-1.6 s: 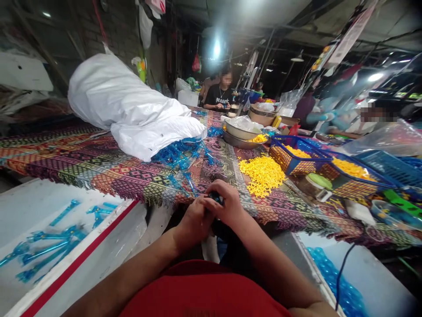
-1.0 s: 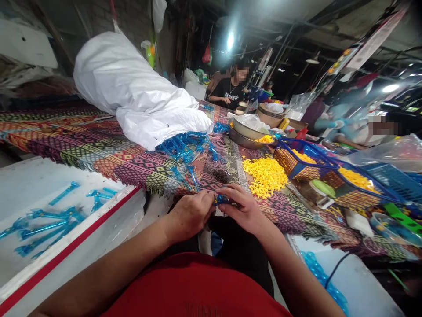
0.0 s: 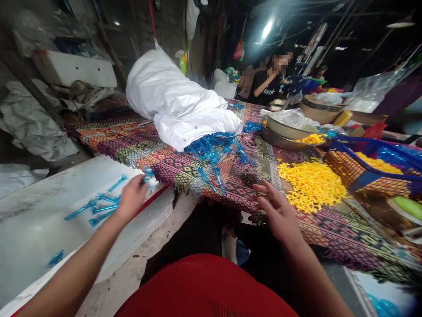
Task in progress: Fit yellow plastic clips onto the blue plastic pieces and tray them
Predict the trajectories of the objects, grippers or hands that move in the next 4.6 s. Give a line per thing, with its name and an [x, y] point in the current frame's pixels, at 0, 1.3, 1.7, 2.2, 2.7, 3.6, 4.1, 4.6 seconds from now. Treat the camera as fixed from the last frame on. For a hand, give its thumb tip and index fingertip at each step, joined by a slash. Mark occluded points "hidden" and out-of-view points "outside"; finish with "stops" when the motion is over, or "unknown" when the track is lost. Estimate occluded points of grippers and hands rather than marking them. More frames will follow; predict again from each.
translucent blue plastic half-shell: [220, 180] [226, 174] [221, 174] [207, 180] [213, 173] [226, 189] stops
translucent blue plastic half-shell: [206, 180] [205, 180] [213, 176] [222, 172] stops
left hand: [149, 188]/[149, 183] [200, 168]/[199, 165] [229, 175]/[226, 178] [210, 165]/[209, 167] [216, 162]/[215, 163] [232, 180]/[230, 181] [234, 182]/[232, 183] [235, 183]/[233, 184]
right hand: [257, 200]/[258, 183] [230, 185]/[229, 177] [225, 190]/[223, 183] [269, 191]/[266, 192] [261, 187]/[258, 187] [294, 203]/[292, 207] [294, 203]/[292, 206] [297, 210]/[293, 208]

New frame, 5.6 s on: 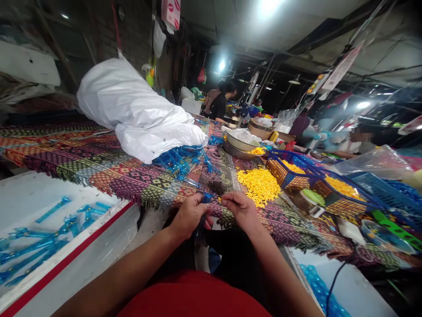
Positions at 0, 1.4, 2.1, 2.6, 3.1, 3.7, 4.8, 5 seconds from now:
translucent blue plastic half-shell: [202, 214] [198, 202] [195, 190] [194, 189] [196, 190] [212, 205] [214, 206] [210, 204]
small yellow plastic clip: [219, 200] [202, 191] [198, 185] [197, 185] [197, 186] [214, 199] [220, 198] [221, 200]
left hand: [211, 206]/[211, 207] [204, 193]/[204, 199] [199, 188]/[198, 192] [198, 187]/[198, 191] [199, 188]/[198, 191] [217, 201]/[215, 206] [219, 196]/[218, 197] [215, 194]/[213, 194]
right hand: [223, 201]/[222, 202] [227, 208]/[222, 206] [225, 197]/[225, 200] [230, 197]/[227, 200] [231, 197]/[228, 199] [231, 199]/[229, 201] [225, 194]/[221, 194] [226, 196]/[223, 197]

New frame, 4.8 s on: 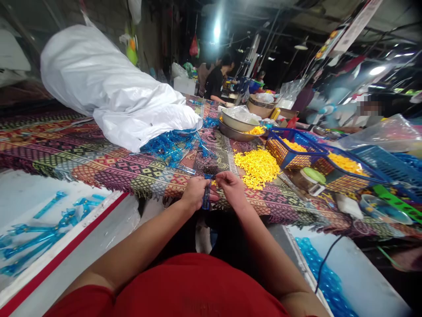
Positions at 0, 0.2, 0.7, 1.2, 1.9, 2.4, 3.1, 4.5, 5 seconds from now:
translucent blue plastic half-shell: [207, 193] [203, 191] [195, 195] [194, 199] [201, 201] [200, 200] [199, 206] [203, 199] [204, 200]
small yellow plastic clip: [214, 183] [215, 185] [213, 185] [209, 186] [202, 189] [201, 189] [204, 191] stops
left hand: [213, 182]/[211, 183] [209, 180]/[206, 180] [202, 186]/[201, 185] [202, 190]/[199, 187] [208, 198]/[209, 193] [206, 192]/[206, 196] [207, 193]/[206, 199] stops
right hand: [219, 179]/[215, 179] [221, 180]/[218, 182] [217, 185]/[213, 185] [215, 186]/[210, 186] [209, 189]/[204, 192] [209, 192]/[200, 192] [228, 186]/[225, 189] [213, 193]/[211, 191] [216, 193]/[210, 194]

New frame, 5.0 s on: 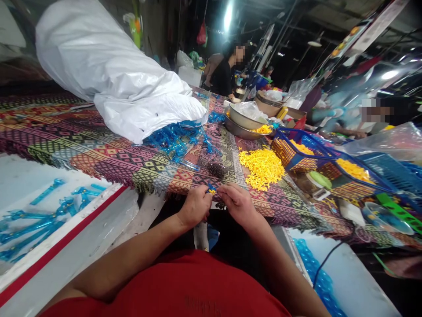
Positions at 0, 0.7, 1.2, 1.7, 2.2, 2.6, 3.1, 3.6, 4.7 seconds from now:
translucent blue plastic half-shell: [209, 199] [210, 200] [209, 205] [210, 206] [210, 200] [208, 201] [208, 204] [204, 200] [187, 196]
small yellow plastic clip: [212, 192] [213, 195] [215, 195] [216, 196] [214, 193] [211, 192] hidden hidden [193, 180]
left hand: [212, 194]/[212, 201] [214, 198]/[214, 203] [217, 198]/[215, 204] [218, 201]/[218, 202] [213, 198]/[214, 203] [211, 196]/[214, 200] [217, 192]/[219, 196] [209, 191]/[209, 199] [195, 178]/[196, 187]
right hand: [223, 193]/[216, 193] [222, 193]/[216, 192] [225, 197]/[216, 192] [225, 197]/[217, 194] [222, 193]/[215, 192] [221, 190]/[213, 187] [218, 194]/[213, 191] [207, 191]/[205, 194] [217, 152]/[214, 150]

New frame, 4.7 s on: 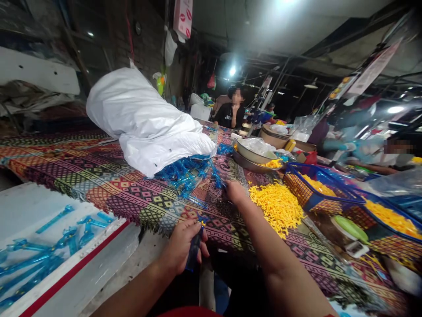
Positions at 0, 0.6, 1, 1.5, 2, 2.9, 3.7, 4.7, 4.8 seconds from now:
translucent blue plastic half-shell: [195, 244] [190, 243] [194, 251] [212, 251] [218, 252] [219, 246] [223, 246] [208, 240] [209, 239]
small yellow plastic clip: [202, 224] [190, 222] [196, 226] [216, 234] [224, 236] hidden hidden hidden hidden
translucent blue plastic half-shell: [218, 180] [217, 224] [214, 217] [225, 250] [229, 250] [222, 245] [224, 247] [210, 241] [211, 240]
left hand: [204, 222]/[204, 232] [194, 229]/[194, 227] [200, 239]/[198, 229] [220, 247]/[223, 229] [227, 251]/[230, 231] [225, 242]/[232, 238] [221, 249]/[223, 257] [215, 226]/[216, 228] [221, 230]/[218, 225]
right hand: [227, 186]/[223, 184] [235, 236]/[228, 230] [216, 220]/[212, 216] [228, 242]/[225, 227] [232, 241]/[232, 228] [227, 238]/[229, 235] [228, 231]/[230, 233] [211, 251]/[211, 265] [211, 251]/[212, 266]

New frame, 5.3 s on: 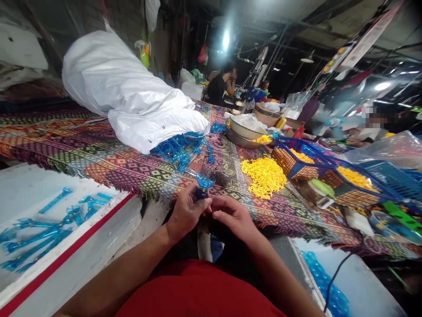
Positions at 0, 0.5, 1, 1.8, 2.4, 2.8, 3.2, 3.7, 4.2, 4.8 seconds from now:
translucent blue plastic half-shell: [200, 195] [214, 200] [214, 204] [210, 202] [211, 199] [218, 205] [226, 205] [214, 203] hidden hidden
translucent blue plastic half-shell: [202, 195] [215, 199] [214, 203] [210, 201] [212, 198] [219, 204] [227, 205] [215, 201] hidden hidden
left hand: [214, 199]/[211, 195] [215, 213]/[216, 210] [211, 211]/[215, 205] [202, 208]/[201, 206] [218, 202]/[215, 196] [219, 207]/[216, 208] [226, 211]/[224, 209] [207, 209]/[213, 204] [77, 213]/[55, 225] [194, 176]/[193, 176]
right hand: [213, 214]/[210, 202] [210, 197]/[208, 188] [222, 206]/[215, 193] [225, 202]/[222, 193] [222, 206]/[218, 195] [220, 207]/[216, 199] [228, 210]/[225, 202] [227, 199]/[224, 192] [212, 176]/[209, 176] [199, 187]/[196, 180]

